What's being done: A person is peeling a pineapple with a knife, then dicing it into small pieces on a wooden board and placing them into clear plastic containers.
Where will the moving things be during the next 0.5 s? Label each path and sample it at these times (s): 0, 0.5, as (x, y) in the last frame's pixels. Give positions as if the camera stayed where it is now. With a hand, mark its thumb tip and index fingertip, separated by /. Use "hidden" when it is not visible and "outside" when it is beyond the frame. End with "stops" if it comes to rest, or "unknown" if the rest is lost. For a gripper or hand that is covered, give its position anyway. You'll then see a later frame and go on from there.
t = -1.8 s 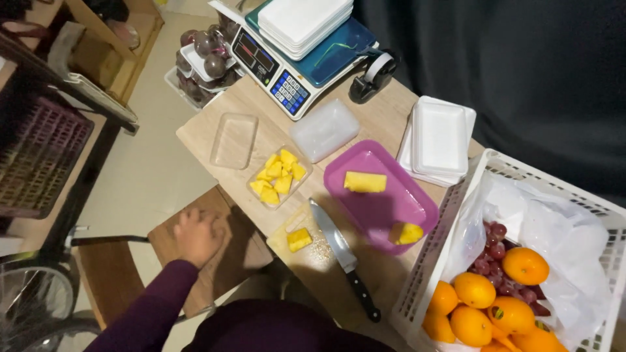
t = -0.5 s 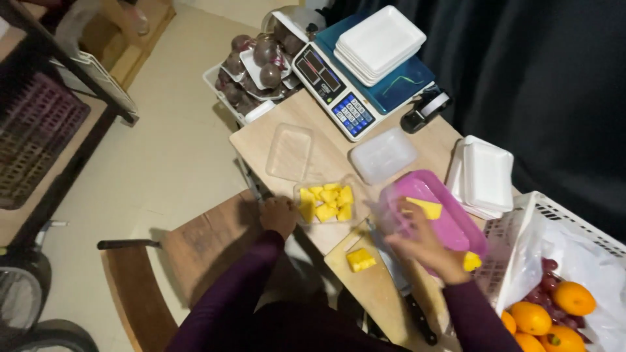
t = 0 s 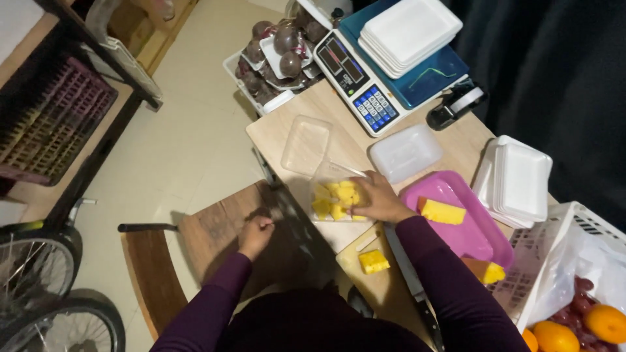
clear plastic lid: (339, 190) (336, 202)
left hand: (273, 225)/(271, 222) (308, 214)/(305, 213)
right hand: (349, 216)/(350, 180) (347, 234)/(340, 194)

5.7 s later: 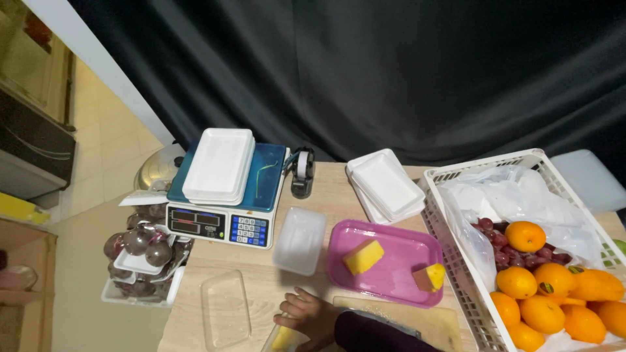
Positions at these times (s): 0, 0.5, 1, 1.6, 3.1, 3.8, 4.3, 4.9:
clear plastic container full of pineapple chunks: (284, 338) (285, 341) (287, 349) outside outside (200, 304) (208, 296) (208, 296)
clear plastic container: (226, 309) (226, 309) (226, 309) (226, 309) (226, 309) (282, 309) stops
kitchen knife with black handle: (391, 321) (391, 321) (391, 321) (391, 321) (391, 321) (391, 321) (404, 341) outside
clear plastic lid: (284, 336) (285, 339) (287, 346) outside outside (200, 303) (209, 295) (209, 295)
right hand: outside/(278, 319) outside/(278, 318) outside/(271, 335) outside/(270, 335) (302, 331)/(302, 321) outside outside/(436, 341) outside

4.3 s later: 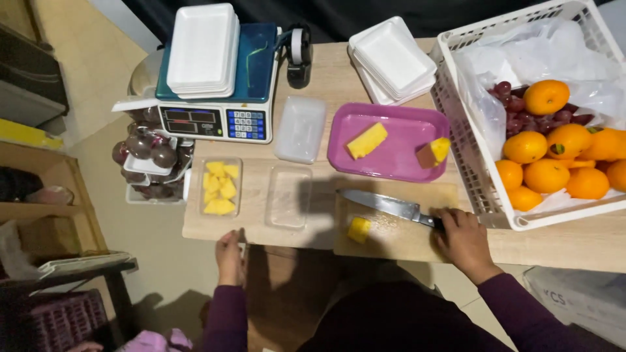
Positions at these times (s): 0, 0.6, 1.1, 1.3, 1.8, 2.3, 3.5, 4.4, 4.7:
kitchen knife with black handle: (406, 210) (442, 217) (462, 223) (461, 243) (428, 268) (416, 263) (382, 236) (396, 264) (395, 266)
left hand: (238, 232)/(235, 235) (292, 226)/(296, 232) (337, 250)/(336, 256) (337, 246)/(331, 251) (365, 239)/(354, 242) (363, 227)/(347, 222) (300, 225)/(290, 214) (352, 237)/(347, 212) (350, 236)/(348, 210)
right hand: (435, 238)/(437, 212) (453, 239)/(453, 226) (458, 252)/(457, 237) (449, 257)/(445, 236) (451, 274)/(444, 256) (444, 278)/(444, 267) (414, 241)/(404, 225) (422, 276)/(427, 267) (421, 276)/(428, 269)

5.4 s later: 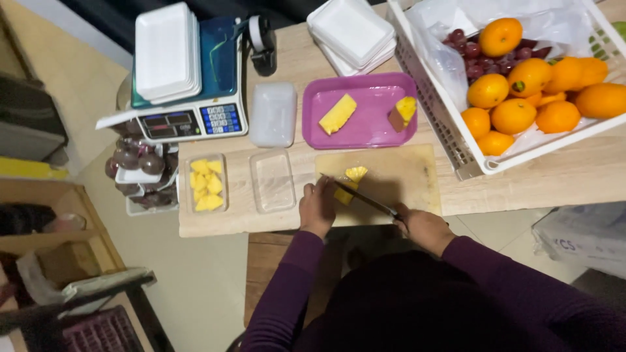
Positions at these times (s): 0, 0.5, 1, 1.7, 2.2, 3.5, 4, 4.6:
kitchen knife with black handle: (372, 201) (373, 203) (376, 206) (377, 213) (370, 208) (420, 234) (429, 203) (401, 196)
left hand: (330, 202)/(334, 185) (347, 210)/(344, 183) (346, 206)/(347, 182) (326, 205)/(328, 179) (321, 209)/(324, 185) (349, 204)/(350, 199) (349, 210)/(349, 172) (346, 208)/(348, 173)
right hand: (396, 223)/(399, 215) (394, 223)/(396, 211) (398, 231)/(399, 216) (389, 234)/(395, 216) (386, 223)/(391, 218) (445, 258)/(442, 242) (457, 223)/(455, 221) (429, 207)/(427, 199)

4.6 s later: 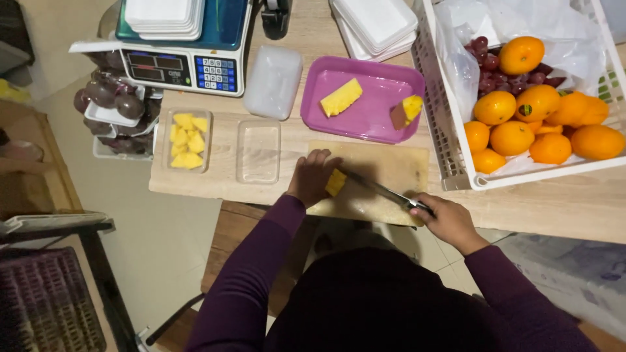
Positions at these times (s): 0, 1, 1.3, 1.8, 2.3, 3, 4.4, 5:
kitchen knife with black handle: (387, 194) (378, 188) (353, 172) (348, 148) (378, 171) (381, 178) (506, 216) (497, 215)
small pineapple piece: (335, 182) (331, 175) (300, 165) (255, 139) (256, 146) (257, 154) (257, 159) (257, 159)
left hand: (329, 195)/(339, 160) (328, 190)/(333, 159) (299, 179)/(300, 146) (259, 159)/(246, 141) (259, 158)/(248, 151) (256, 158)/(248, 151) (427, 119)/(405, 95) (403, 98)/(392, 105)
right hand: (412, 210)/(412, 202) (404, 205)/(403, 196) (378, 187)/(376, 177) (369, 169)/(371, 157) (401, 199)/(404, 188) (406, 207)/(406, 196) (509, 259)/(510, 250) (502, 254)/(502, 244)

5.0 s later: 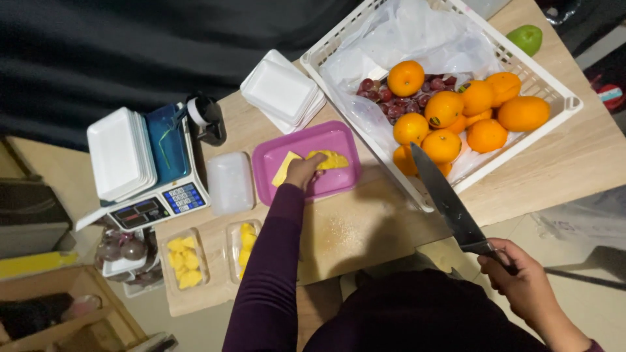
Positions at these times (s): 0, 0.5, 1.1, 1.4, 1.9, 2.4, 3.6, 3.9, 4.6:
kitchen knife with black handle: (462, 223) (398, 220) (350, 234) (347, 235) (342, 239) (343, 228) (341, 235) (342, 234) (355, 231)
long pineapple wedge: (328, 159) (302, 221) (320, 242) stops
left hand: (325, 158)/(322, 166) (301, 231)/(297, 224) (317, 266)/(292, 249) (308, 274)/(285, 261) (303, 282)/(283, 271) (301, 285)/(283, 273) (300, 281)/(287, 269) (295, 277)/(282, 265) (321, 224)/(324, 213)
right hand: (483, 262)/(479, 250) (429, 250)/(424, 233) (377, 253)/(383, 241) (373, 249)/(378, 238) (377, 249)/(370, 247) (360, 239)/(360, 225) (369, 252)/(363, 240) (372, 247)/(368, 237) (367, 239)/(368, 231)

